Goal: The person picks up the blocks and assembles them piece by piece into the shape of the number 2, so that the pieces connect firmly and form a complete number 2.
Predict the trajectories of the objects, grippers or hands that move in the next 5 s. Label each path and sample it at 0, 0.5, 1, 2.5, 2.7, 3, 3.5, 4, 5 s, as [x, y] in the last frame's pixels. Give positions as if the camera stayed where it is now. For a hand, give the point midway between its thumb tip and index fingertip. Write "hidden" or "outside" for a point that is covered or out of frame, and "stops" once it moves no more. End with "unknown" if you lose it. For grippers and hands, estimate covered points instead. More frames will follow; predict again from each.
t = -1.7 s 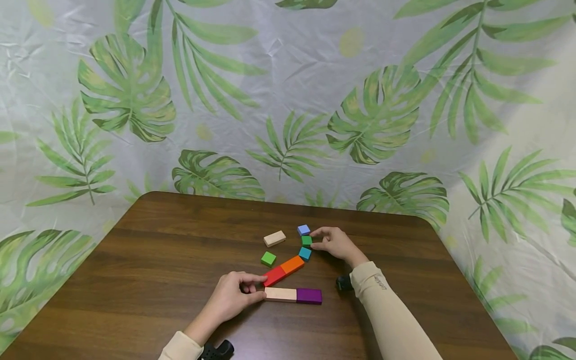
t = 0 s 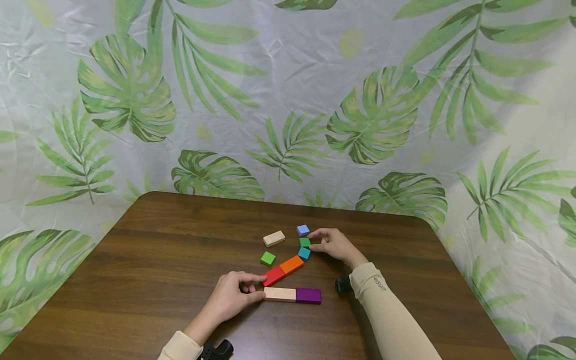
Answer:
right hand: [312, 242] [313, 241] [312, 233] [309, 227] stops

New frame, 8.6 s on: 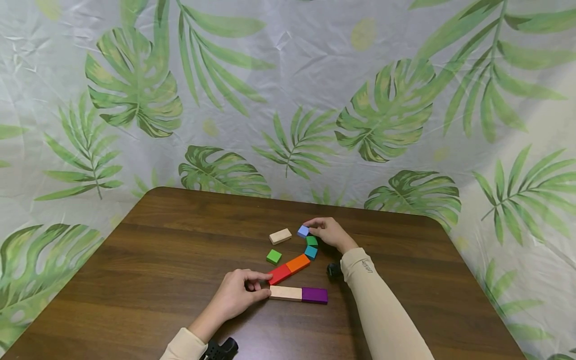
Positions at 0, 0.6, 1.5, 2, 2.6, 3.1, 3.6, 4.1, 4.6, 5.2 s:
right hand: [310, 227] [310, 227] [308, 224] [294, 230] [289, 233] [289, 234] [289, 235] [294, 226] stops

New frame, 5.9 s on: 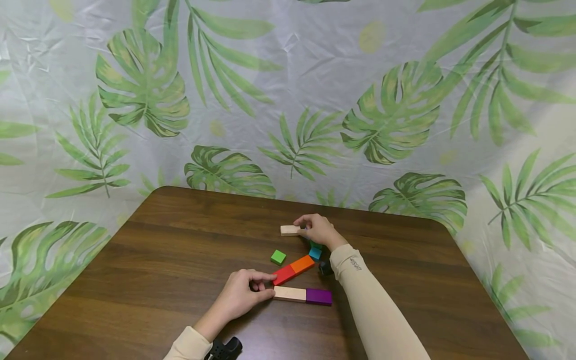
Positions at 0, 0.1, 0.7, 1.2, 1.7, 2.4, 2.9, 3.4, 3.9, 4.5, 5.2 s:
right hand: [299, 228] [299, 228] [299, 228] [300, 228] [302, 224] [291, 233] [282, 248] [281, 253] stops

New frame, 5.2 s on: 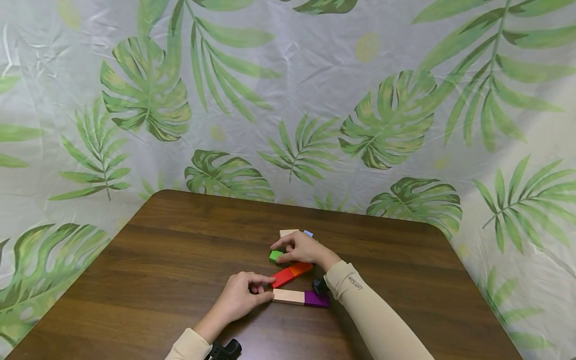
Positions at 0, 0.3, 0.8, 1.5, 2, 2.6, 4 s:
light green square block: [275, 257] [276, 255] [276, 255] [273, 245] [272, 242] stops
right hand: [278, 255] [279, 253] [280, 255] [277, 245] [276, 242] [277, 238] [286, 225]

